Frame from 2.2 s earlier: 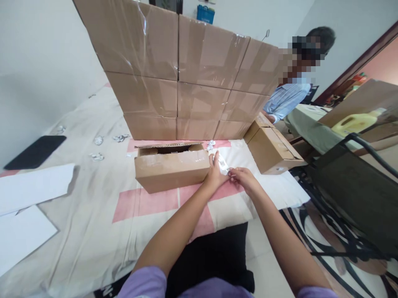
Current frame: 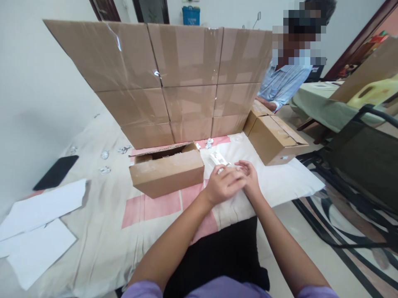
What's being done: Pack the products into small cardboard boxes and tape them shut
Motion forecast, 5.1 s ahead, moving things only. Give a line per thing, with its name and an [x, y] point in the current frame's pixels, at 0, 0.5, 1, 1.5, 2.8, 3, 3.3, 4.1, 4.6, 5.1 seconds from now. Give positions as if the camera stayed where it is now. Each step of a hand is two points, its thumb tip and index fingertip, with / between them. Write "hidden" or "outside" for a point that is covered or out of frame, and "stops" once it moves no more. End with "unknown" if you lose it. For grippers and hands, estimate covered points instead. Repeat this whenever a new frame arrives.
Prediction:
long brown cardboard box: [167, 171] [173, 167] [173, 165] [171, 168] [154, 168] stops
crumpled white paper scrap: [209, 143] [209, 143] [209, 143] [209, 143] [220, 145] stops
left hand: [243, 182]/[245, 185] [153, 151]/[151, 161] [151, 165]/[146, 161] [148, 159]/[146, 156] [219, 146]/[216, 140] [215, 146]/[217, 145] stops
right hand: [236, 169]/[239, 165] [199, 155]/[190, 146] [198, 157]/[191, 149] [196, 160]/[187, 154] [224, 146]/[220, 143] [223, 146]/[219, 143] [218, 152]/[215, 138] [217, 149]/[217, 145] [220, 149]/[216, 143] [221, 145]/[220, 145]

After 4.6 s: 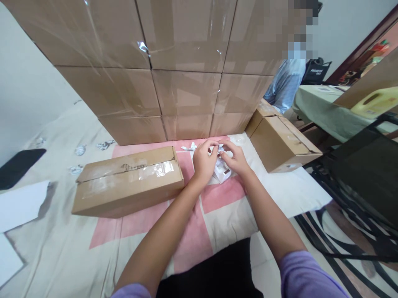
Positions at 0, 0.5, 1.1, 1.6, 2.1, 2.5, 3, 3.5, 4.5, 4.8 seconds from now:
left hand: [215, 148]/[219, 147] [214, 147]/[217, 146] [220, 145]/[223, 146] [219, 146]/[222, 147] [220, 146]/[221, 148] [222, 149]/[221, 146] [212, 141]/[215, 146] [211, 140]/[212, 145] [216, 146]/[219, 148] [219, 147]/[221, 146]
right hand: [220, 151]/[216, 144] [221, 148]/[220, 147] [222, 149]/[226, 137] [223, 146]/[222, 144] [224, 144]/[224, 148] [228, 142]/[228, 146] [222, 147]/[222, 134] [221, 148]/[221, 148] [221, 148]/[222, 143] [224, 147]/[226, 141]

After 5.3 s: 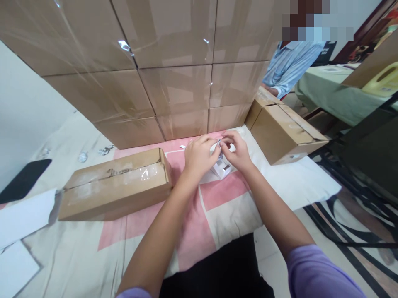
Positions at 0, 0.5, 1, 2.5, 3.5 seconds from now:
crumpled white paper scrap: [220, 151] [219, 155] [218, 156] [219, 138] hidden
strip of clear tape: hidden hidden [214, 144] [211, 136] [215, 144]
left hand: [217, 145]/[220, 145] [210, 140]/[211, 145] [210, 140]/[210, 146] [210, 136]/[208, 133] [213, 146]/[215, 139]
right hand: [220, 144]/[222, 137] [217, 146]/[220, 140] [215, 147]/[216, 146] [224, 139]/[222, 138] [218, 140]/[219, 142]

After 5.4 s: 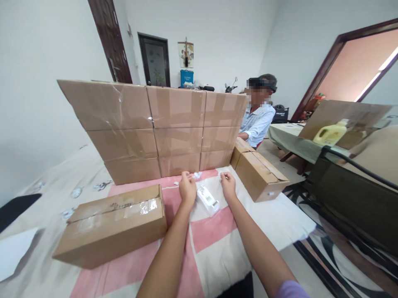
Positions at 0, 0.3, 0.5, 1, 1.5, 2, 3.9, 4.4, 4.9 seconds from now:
long brown cardboard box: [112, 225] [112, 225] [112, 225] [112, 225] [112, 225] [117, 222] [222, 229] [248, 205] [264, 190]
strip of clear tape: [197, 175] [197, 173] [210, 172] [210, 173] [210, 175] hidden hidden hidden hidden
left hand: [191, 179]/[191, 174] [194, 172]/[195, 174] [204, 171]/[204, 168] [207, 175]/[207, 178] [207, 177]/[208, 178] [152, 186]/[151, 192] [113, 203]/[112, 201] [135, 207]/[137, 212] [127, 201]/[129, 206]

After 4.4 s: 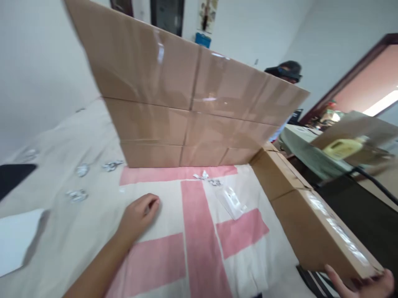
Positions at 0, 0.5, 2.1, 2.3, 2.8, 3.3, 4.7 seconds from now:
long brown cardboard box: [278, 216] [287, 202] stops
small brown cardboard box with notched flaps: hidden hidden [130, 105] [114, 103] outside [169, 257] [184, 261]
green tub with lid: hidden [107, 111] [102, 107] [77, 110] hidden hidden [182, 274]
left hand: [156, 202]/[156, 205] [147, 194]/[149, 198] [95, 101]/[95, 102] [75, 105]/[64, 103] unknown

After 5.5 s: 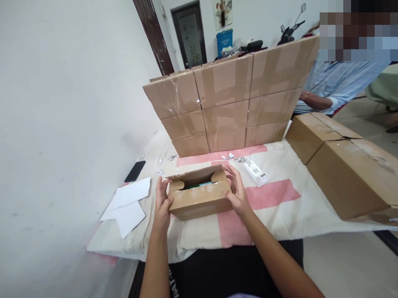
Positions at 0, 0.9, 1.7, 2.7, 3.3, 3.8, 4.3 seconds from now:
small brown cardboard box with notched flaps: [199, 193] [199, 194] [199, 178] stops
left hand: [171, 196]/[161, 178] [170, 197]/[178, 190] [199, 198]/[197, 181] [199, 185]/[197, 171] [236, 196]/[237, 188] [268, 182]/[252, 158] [267, 181]/[253, 159]
right hand: [225, 192]/[226, 167] [225, 190]/[217, 183] [263, 173]/[256, 171] [259, 169]/[263, 174] [259, 172]/[264, 174] [258, 169]/[260, 172] [264, 176]/[269, 183]

